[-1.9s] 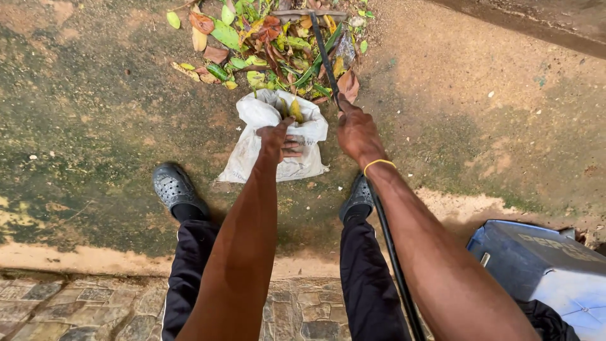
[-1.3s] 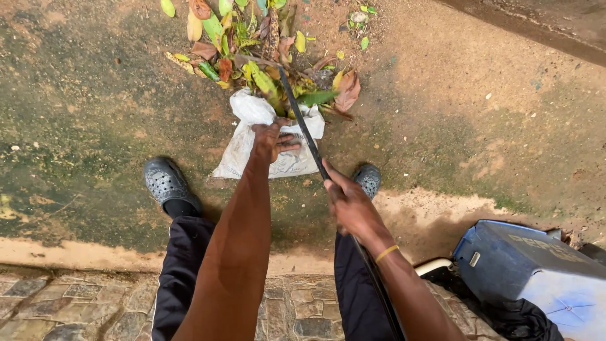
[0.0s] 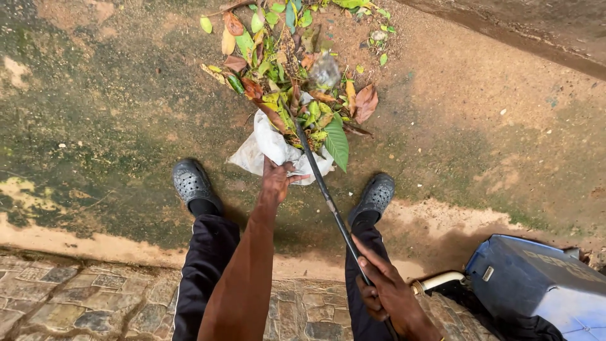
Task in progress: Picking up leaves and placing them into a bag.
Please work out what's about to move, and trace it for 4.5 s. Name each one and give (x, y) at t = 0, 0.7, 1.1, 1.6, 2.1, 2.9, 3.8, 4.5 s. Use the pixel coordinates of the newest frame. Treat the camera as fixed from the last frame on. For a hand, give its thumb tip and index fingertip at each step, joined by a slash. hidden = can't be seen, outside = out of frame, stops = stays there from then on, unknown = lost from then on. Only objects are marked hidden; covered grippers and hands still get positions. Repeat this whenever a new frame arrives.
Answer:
white woven sack: (279, 145) (277, 120) (278, 117) (279, 110) (282, 114) (285, 111) (286, 110) (298, 158)
rake with black handle: (329, 201) (331, 179) (338, 180) (334, 182) (338, 172) (359, 166) (329, 174) (393, 144)
pile of fallen leaves: (289, 76) (291, 65) (292, 66) (292, 58) (290, 60) (295, 53) stops
left hand: (291, 168)/(269, 147) (287, 145)/(265, 121) (283, 142)/(260, 122) (284, 144)/(260, 122) (284, 143)/(264, 121) (282, 142)/(267, 120) (277, 137)/(266, 123) (295, 173)/(296, 174)
right hand: (360, 260)/(355, 240) (367, 254)/(358, 227) (380, 263)/(372, 234) (366, 232)/(358, 210) (381, 258)/(372, 237) (389, 240)/(383, 218) (356, 217)/(349, 200) (405, 183)/(406, 157)

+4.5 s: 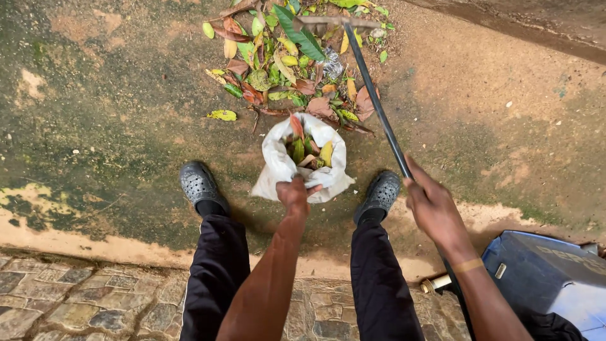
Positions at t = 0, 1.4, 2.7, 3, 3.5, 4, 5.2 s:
white woven sack: (303, 159) (312, 169) (269, 78) (271, 82) (273, 82) (273, 81) (265, 74)
rake with black handle: (394, 144) (351, 195) (316, 166) (322, 158) (327, 176) (325, 160) (331, 148)
pile of fallen leaves: (295, 64) (281, 81) (294, 66) (319, 70) stops
left hand: (300, 174)/(301, 176) (319, 154)/(309, 155) (273, 126)/(263, 112) (274, 130)/(257, 115) (272, 128)/(261, 116) (274, 126)/(260, 114) (268, 111)/(257, 103)
right hand: (407, 182)/(408, 156) (356, 212)/(355, 192) (352, 244)/(350, 211) (378, 263)/(370, 234) (366, 238)/(362, 216) (354, 219)/(352, 197) (362, 219)/(360, 195)

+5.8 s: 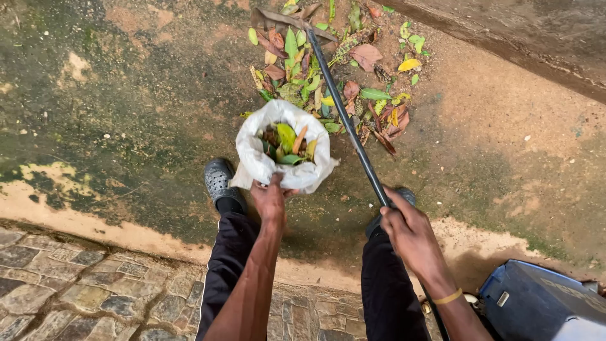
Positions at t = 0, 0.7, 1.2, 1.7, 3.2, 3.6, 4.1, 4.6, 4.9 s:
white woven sack: (283, 150) (287, 158) (290, 162) (285, 166) (272, 73) (272, 71) (272, 66) (269, 64) (267, 63)
rake with black handle: (360, 150) (353, 130) (342, 157) (324, 193) (324, 165) (339, 152) (336, 150) (321, 144) (323, 150)
pile of fallen leaves: (333, 78) (333, 78) (332, 79) (343, 94) (350, 90) stops
left hand: (281, 174)/(268, 171) (287, 151)/(288, 156) (291, 153)/(282, 160) (284, 162)/(285, 159) (281, 121)/(273, 114) (275, 117)/(274, 114) stops
right hand: (386, 210)/(383, 186) (338, 103)/(332, 81) (334, 139)/(328, 118) (330, 202)/(326, 184) (353, 257)/(354, 222) (377, 249)/(379, 213) (377, 229)/(374, 197) (350, 191)/(347, 169) (358, 210)/(354, 183)

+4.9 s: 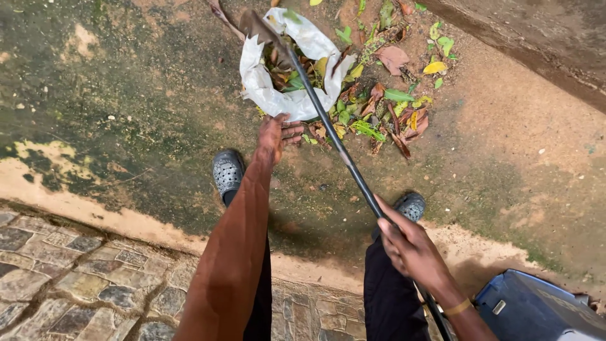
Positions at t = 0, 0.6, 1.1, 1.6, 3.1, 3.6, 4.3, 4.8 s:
white woven sack: (294, 64) (293, 66) (267, 54) (173, 39) (104, 76) stops
rake with black handle: (347, 159) (340, 159) (381, 143) (334, 131) (323, 123) (376, 186) (348, 236) (365, 255)
left hand: (285, 115)/(285, 114) (285, 115)/(279, 108) (255, 99)/(250, 83) (154, 70)/(148, 65) (262, 173)/(259, 164) (403, 196)/(402, 193) (334, 191)/(333, 191) (409, 279)/(398, 258)
right hand: (380, 224)/(376, 195) (367, 215)/(363, 192) (417, 246)/(416, 212) (359, 190)/(358, 170) (341, 149)/(338, 133) (451, 264)/(448, 245) outside/(470, 325) (474, 326)/(461, 305)

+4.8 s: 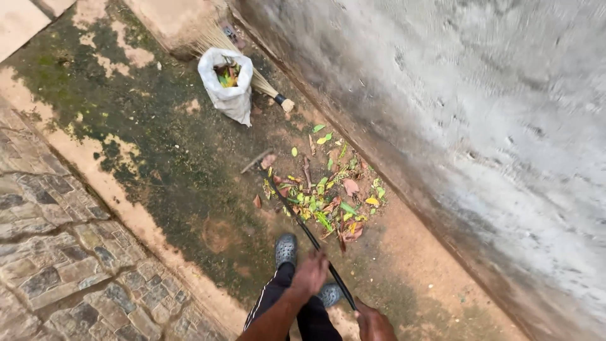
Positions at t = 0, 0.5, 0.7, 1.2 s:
rake with black handle: (301, 225) (299, 253) (283, 256) (327, 288)
pile of fallen leaves: (324, 189) (303, 197) (304, 218) (317, 241)
left hand: (324, 258)/(322, 243) (337, 302)/(339, 283) (319, 291)/(317, 270) (369, 305)/(358, 277)
right hand: (359, 310)/(354, 292) outside/(367, 326) outside/(345, 324) outside

